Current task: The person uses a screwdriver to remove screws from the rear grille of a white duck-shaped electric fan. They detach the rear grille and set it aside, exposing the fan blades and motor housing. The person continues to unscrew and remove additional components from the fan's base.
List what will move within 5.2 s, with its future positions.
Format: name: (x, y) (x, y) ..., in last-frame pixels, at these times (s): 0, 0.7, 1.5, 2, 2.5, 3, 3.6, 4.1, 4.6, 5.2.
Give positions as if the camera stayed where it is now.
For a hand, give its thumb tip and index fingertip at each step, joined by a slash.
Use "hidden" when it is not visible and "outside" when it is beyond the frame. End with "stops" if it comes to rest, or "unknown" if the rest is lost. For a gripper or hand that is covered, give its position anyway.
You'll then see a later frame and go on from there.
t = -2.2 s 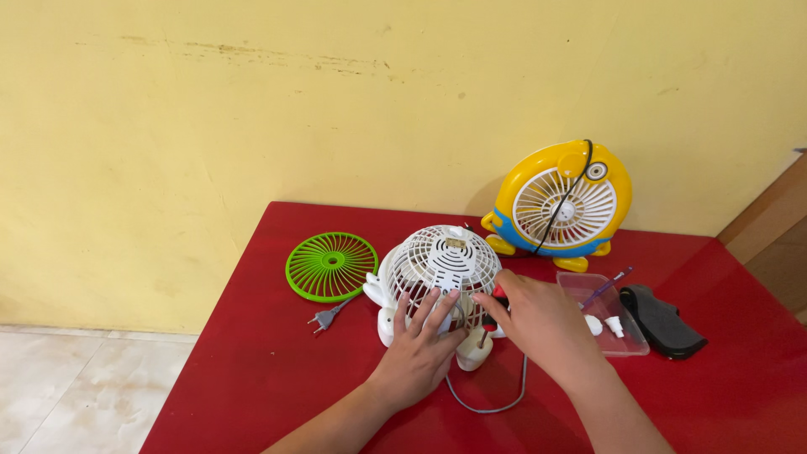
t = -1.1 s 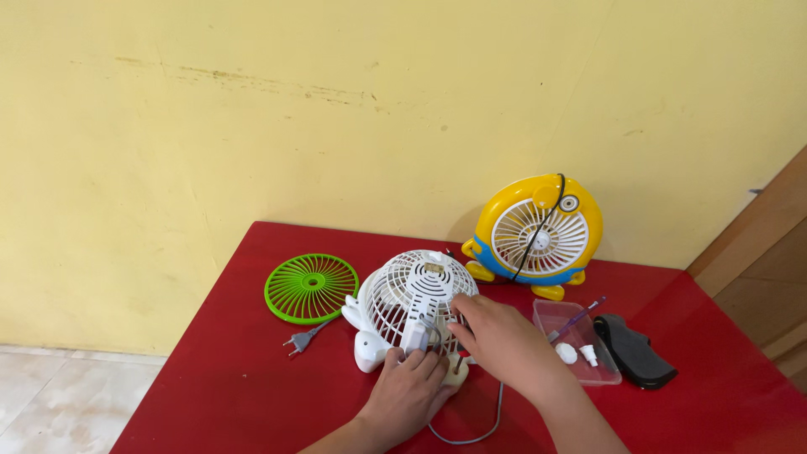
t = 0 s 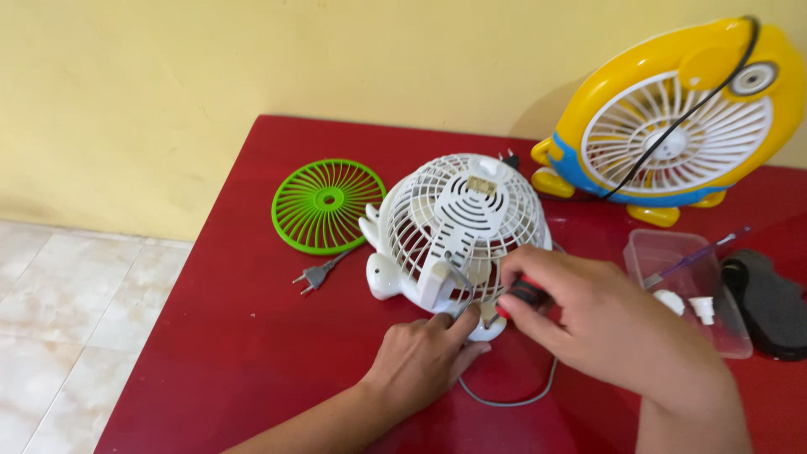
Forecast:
red and black screwdriver: (520, 296) (569, 315) (587, 368) (638, 330) (638, 341) (554, 349) (499, 326) (520, 316) (563, 314) (558, 325)
left hand: (483, 349)/(471, 312) (473, 350)/(467, 325) (474, 351)/(463, 337) (478, 350)/(462, 334) (474, 291)/(488, 301) (475, 347)/(470, 315) (461, 359)/(461, 320) (476, 358)/(467, 324) (499, 384)/(504, 323) (589, 371)/(624, 336)
right hand: (507, 313)/(508, 284) (580, 331)/(573, 301) (616, 373)/(611, 354) (640, 339)/(651, 325) (644, 365)/(657, 351) (561, 368)/(585, 351) (487, 344)/(516, 325) (518, 340)/(510, 297) (559, 313)/(545, 265) (594, 300)/(526, 297)

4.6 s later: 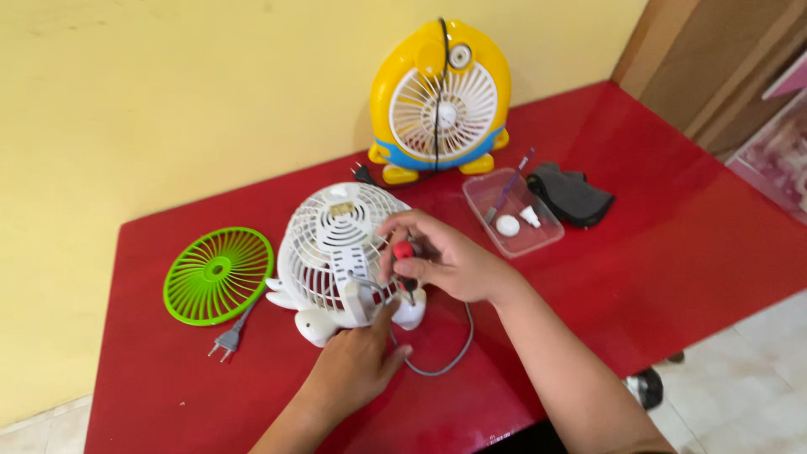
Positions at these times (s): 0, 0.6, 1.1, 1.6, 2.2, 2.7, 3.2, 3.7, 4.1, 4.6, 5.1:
red and black screwdriver: (406, 269) (420, 281) (407, 280) (414, 270) (413, 275) (413, 279) (414, 273) (404, 286) stops
left hand: (406, 348)/(393, 300) (417, 293)/(424, 259) (416, 279)/(398, 263) (407, 277)/(404, 248) (432, 270)/(402, 259) (404, 289)/(413, 263) (435, 280)/(392, 268) (383, 280)/(405, 267) (400, 278)/(403, 266) (408, 278)/(408, 263) (431, 270)/(396, 263)
right hand: (400, 268)/(383, 241) (455, 255)/(410, 276) (426, 290)/(432, 235) (419, 289)/(440, 245) (402, 298)/(437, 248) (427, 286)/(438, 249) (409, 296)/(442, 251) (430, 287)/(438, 243) (398, 296)/(432, 250) (404, 299)/(435, 267) (400, 298)/(435, 260)

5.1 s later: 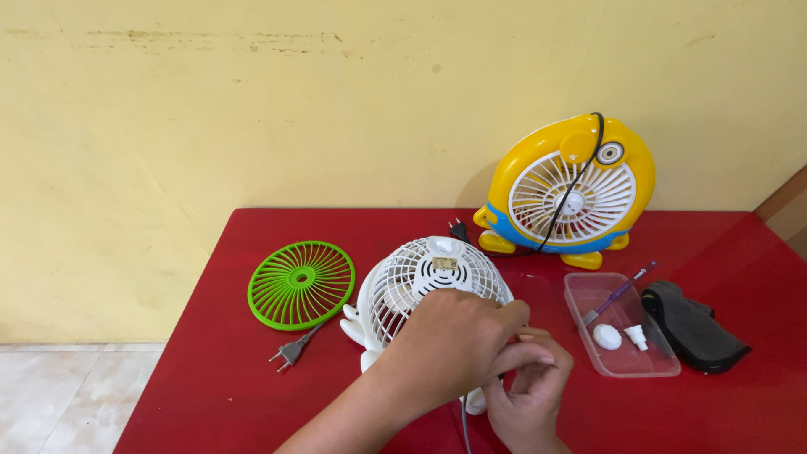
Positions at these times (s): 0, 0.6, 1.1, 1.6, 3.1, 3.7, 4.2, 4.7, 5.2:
left hand: (546, 359)/(503, 337) (518, 363)/(519, 338) (514, 360)/(519, 343) (531, 361)/(515, 337) (553, 349)/(510, 334) (518, 368)/(532, 355) (545, 359)/(513, 337) (509, 368)/(524, 354) (513, 362)/(526, 351)
right hand: (480, 366)/(533, 339) (487, 368)/(536, 342) (520, 368)/(536, 335) (482, 370)/(541, 341) (491, 376)/(530, 336) (522, 371)/(542, 334) (477, 367)/(546, 339) (525, 367)/(554, 318) (502, 378)/(536, 310)

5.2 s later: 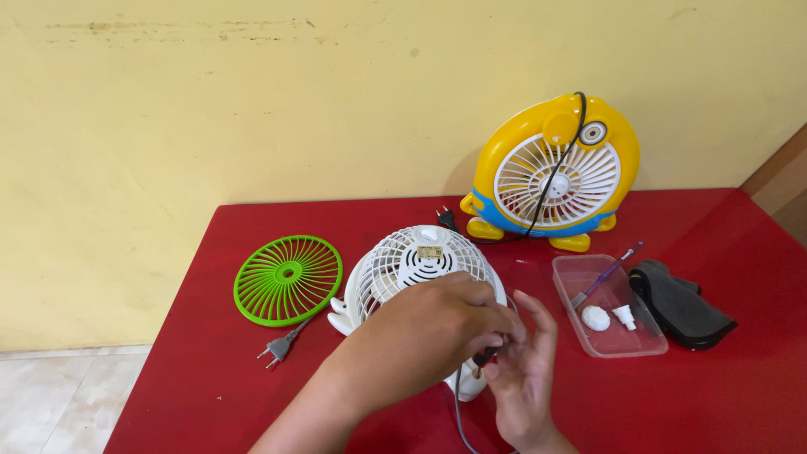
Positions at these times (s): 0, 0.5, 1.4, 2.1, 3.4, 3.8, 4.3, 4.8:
red and black screwdriver: (484, 356) (486, 357) (488, 359) (491, 349) (484, 343) (483, 350) (492, 342) (487, 338)
left hand: (495, 349)/(507, 337) (511, 342)/(486, 324) (496, 354)/(503, 337) (500, 356)/(501, 335) (498, 356)/(496, 323) (494, 356)/(497, 339) (524, 360)/(487, 326) (486, 342)/(499, 324)
right hand: (487, 364)/(520, 295) (464, 357)/(525, 306) (528, 336)/(490, 309) (526, 320)/(478, 320) (489, 360)/(516, 321) (477, 365)/(523, 324) (468, 355)/(514, 328) (490, 352)/(515, 320)

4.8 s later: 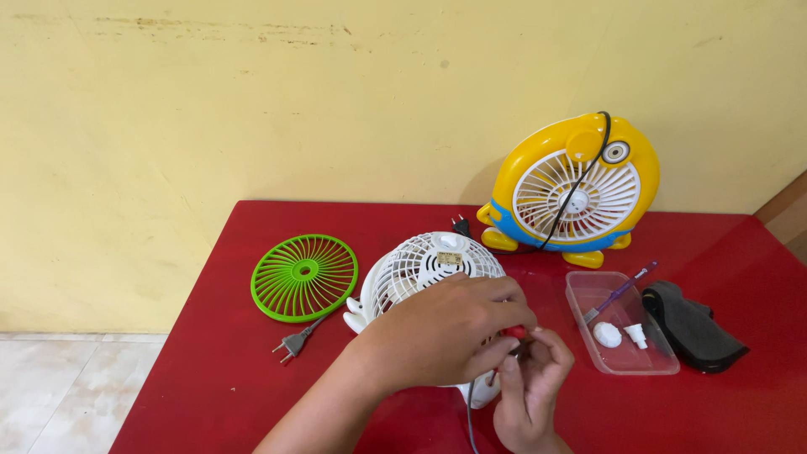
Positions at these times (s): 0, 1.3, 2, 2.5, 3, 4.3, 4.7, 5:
red and black screwdriver: (508, 347) (511, 353) (505, 356) (504, 357) (509, 349) (510, 358) (511, 350) (515, 369)
left hand: (513, 348)/(526, 332) (536, 366)/(519, 337) (534, 364)/(513, 331) (542, 362)/(509, 332) (554, 339)/(496, 338) (557, 354)/(518, 337) (524, 329)/(516, 319) (524, 360)/(550, 347)
right hand: (506, 362)/(534, 332) (535, 371)/(540, 351) (536, 365)/(545, 343) (551, 355)/(540, 337) (480, 364)/(534, 339) (486, 368)/(522, 343) (530, 350)/(498, 338) (539, 345)/(504, 358)

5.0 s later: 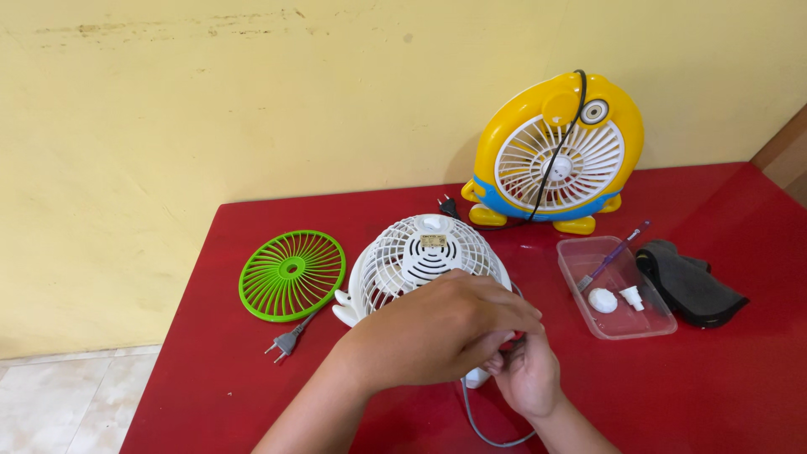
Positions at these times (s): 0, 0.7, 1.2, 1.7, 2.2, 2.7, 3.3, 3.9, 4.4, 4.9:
red and black screwdriver: (504, 347) (492, 333) (493, 330) (502, 335) (497, 327) stops
left hand: (507, 340)/(533, 324) (521, 342)/(504, 304) (535, 340)/(481, 313) (501, 342)/(527, 332) (526, 329)/(496, 299) (516, 338)/(506, 306) (512, 332)/(499, 302) (518, 330)/(516, 298) (536, 326)/(503, 297) (532, 338)/(498, 301)
right hand: (532, 318)/(497, 335) (501, 342)/(526, 285) (474, 339)/(526, 303) (514, 333)/(527, 291) (481, 332)/(529, 295) (472, 336)/(530, 301) (485, 334)/(533, 288) (502, 329)/(540, 282) (483, 337)/(535, 288) (474, 342)/(527, 288)

